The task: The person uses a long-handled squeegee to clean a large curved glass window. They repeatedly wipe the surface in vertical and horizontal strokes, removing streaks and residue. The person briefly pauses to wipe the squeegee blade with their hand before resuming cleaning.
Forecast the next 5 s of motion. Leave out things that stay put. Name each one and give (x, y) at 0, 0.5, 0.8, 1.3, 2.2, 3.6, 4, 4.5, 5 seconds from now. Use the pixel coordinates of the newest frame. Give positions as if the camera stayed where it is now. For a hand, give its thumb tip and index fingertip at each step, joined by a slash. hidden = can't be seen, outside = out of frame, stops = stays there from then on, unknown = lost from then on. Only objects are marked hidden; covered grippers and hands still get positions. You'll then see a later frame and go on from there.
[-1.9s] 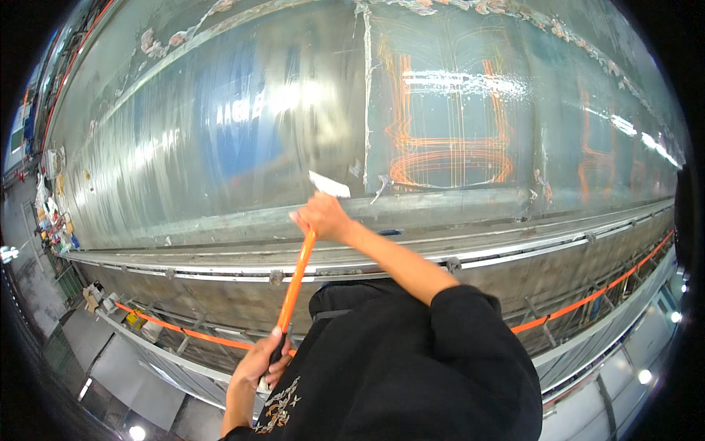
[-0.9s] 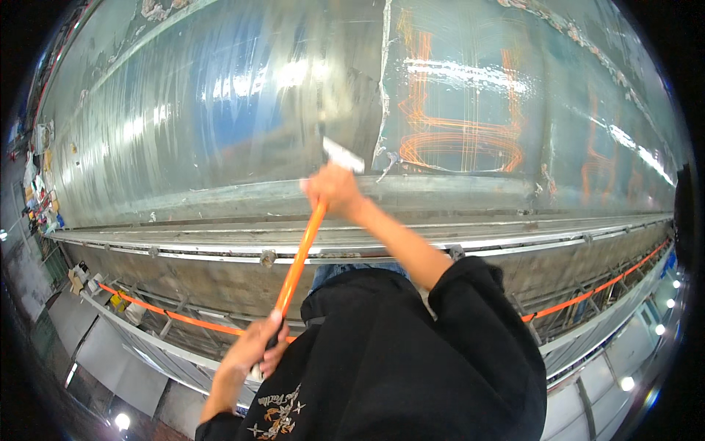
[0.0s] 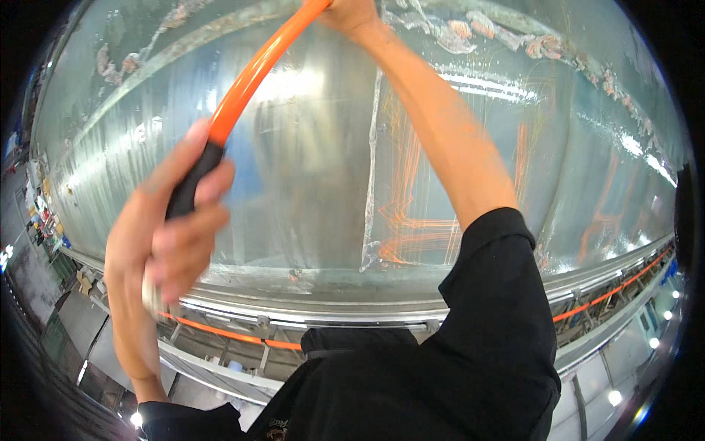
orange long-handled scraper: (256, 72) (299, 343) (317, 361) (289, 269) (305, 357) (308, 275) (324, 370) (333, 318) (312, 299)
left hand: (188, 148)/(194, 214) (283, 385)/(290, 402) (302, 399)/(301, 413) (260, 347)/(266, 388) (293, 391)/(296, 406) (286, 327)/(314, 355) (298, 405)/(317, 419) (301, 372)/(315, 409) (287, 352)/(303, 386)
right hand: outside (293, 278)/(313, 282) (316, 303)/(333, 308) (301, 150)/(323, 167) (305, 315)/(323, 306) (286, 197)/(315, 195) (316, 325)/(332, 328) (320, 232)/(337, 242) (298, 222)/(314, 226)

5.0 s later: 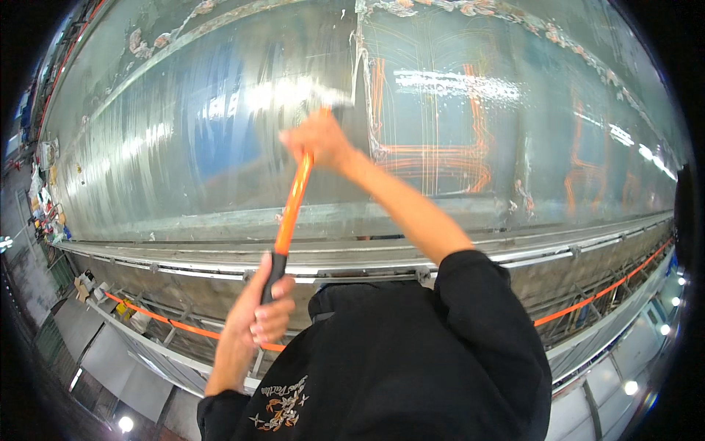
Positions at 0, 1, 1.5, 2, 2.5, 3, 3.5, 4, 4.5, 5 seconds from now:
orange long-handled scraper: (293, 205) (306, 216) (319, 302) (303, 100) (301, 205) (338, 317) (324, 127) (312, 130) (312, 52) (308, 98)
left hand: (262, 257)/(273, 294) (277, 266)/(286, 302) (295, 345)/(297, 376) (255, 155)/(260, 195) (274, 260)/(286, 297) (317, 355)/(323, 385) (286, 186)/(300, 233) (279, 167)/(291, 203) (271, 94)/(284, 105) (274, 142)/(289, 172)
right hand: (288, 146)/(301, 150) (307, 146)/(319, 153) (320, 242)/(331, 251) (305, 47)/(319, 60) (291, 150)/(304, 153) (335, 254)/(350, 261) (317, 67)/(331, 80) (304, 65)/(322, 79) (313, 13)/(329, 32) (302, 47)/(321, 60)

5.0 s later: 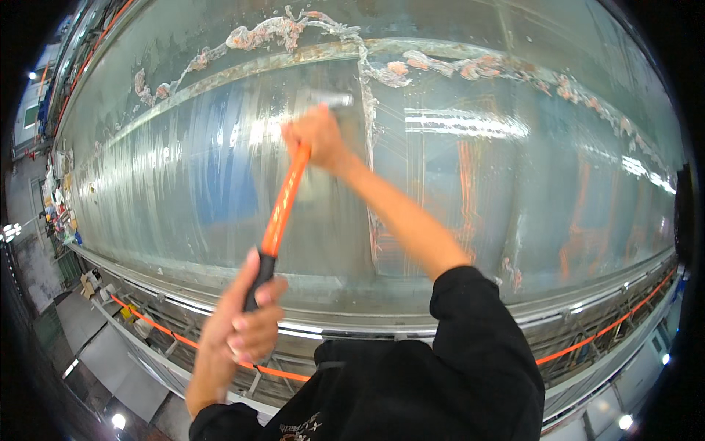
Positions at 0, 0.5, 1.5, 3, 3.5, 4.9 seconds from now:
orange long-handled scraper: (284, 202) (329, 368) (304, 223) (313, 337) (335, 356) (344, 369)
left hand: (250, 255)/(258, 297) (304, 402)/(305, 424) (275, 272)/(286, 311) (290, 372)/(296, 398) (313, 390)/(314, 415) (325, 404)/(325, 427)
right hand: (286, 129)/(305, 143) (328, 320)/(342, 326) (299, 155)/(317, 163) (310, 280)/(328, 288) (337, 295)/(350, 303) (339, 319)/(355, 323)

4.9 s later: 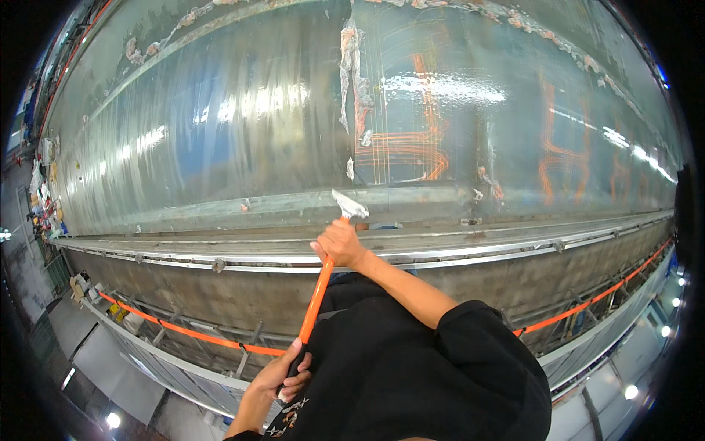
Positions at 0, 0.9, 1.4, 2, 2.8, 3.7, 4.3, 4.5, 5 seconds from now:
orange long-handled scraper: (317, 295) (301, 126) (321, 295) (301, 59) (333, 296) (316, 36) (312, 79) (307, 100) (308, 26)
left hand: (296, 337)/(299, 370) (277, 160)/(285, 195) (298, 333)/(298, 362) (271, 81)/(269, 108) (306, 333)/(313, 364) (284, 52)/(292, 69) (275, 112)/(276, 145) (267, 137)/(268, 176) (268, 39)/(271, 46)
right hand: (311, 242)/(327, 247) (299, 82)/(307, 84) (322, 239)/(335, 246) (308, 22)/(319, 29) (329, 239)/(345, 247) (315, 1)/(330, 11) (317, 38)/(332, 52) (306, 57)/(324, 74) outside/(332, 10)

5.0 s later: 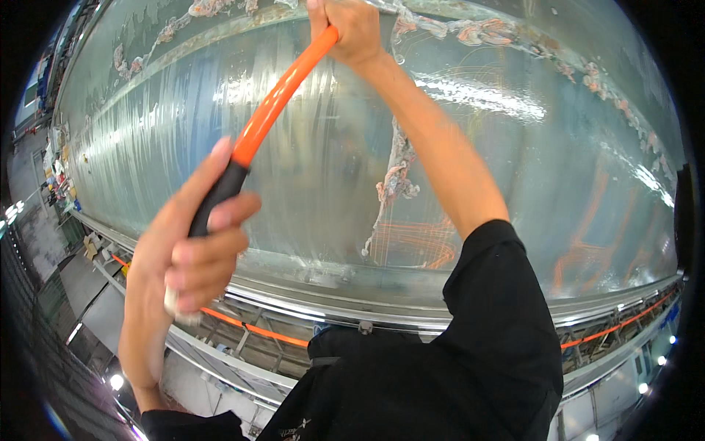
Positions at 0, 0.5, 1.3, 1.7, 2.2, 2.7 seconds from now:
orange long-handled scraper: (273, 105) (267, 157) (261, 279) (240, 156) (202, 303) (227, 295)
left hand: (209, 165)/(203, 229) (205, 209)/(203, 281) (230, 336)/(238, 370) (199, 203)/(199, 259) (173, 331)/(171, 353) (198, 318)/(188, 332)
right hand: (302, 21)/(325, 42) (307, 63)/(324, 89) (252, 220)/(275, 227) (257, 66)/(280, 74) (222, 279)/(231, 277) (255, 267)/(251, 260)

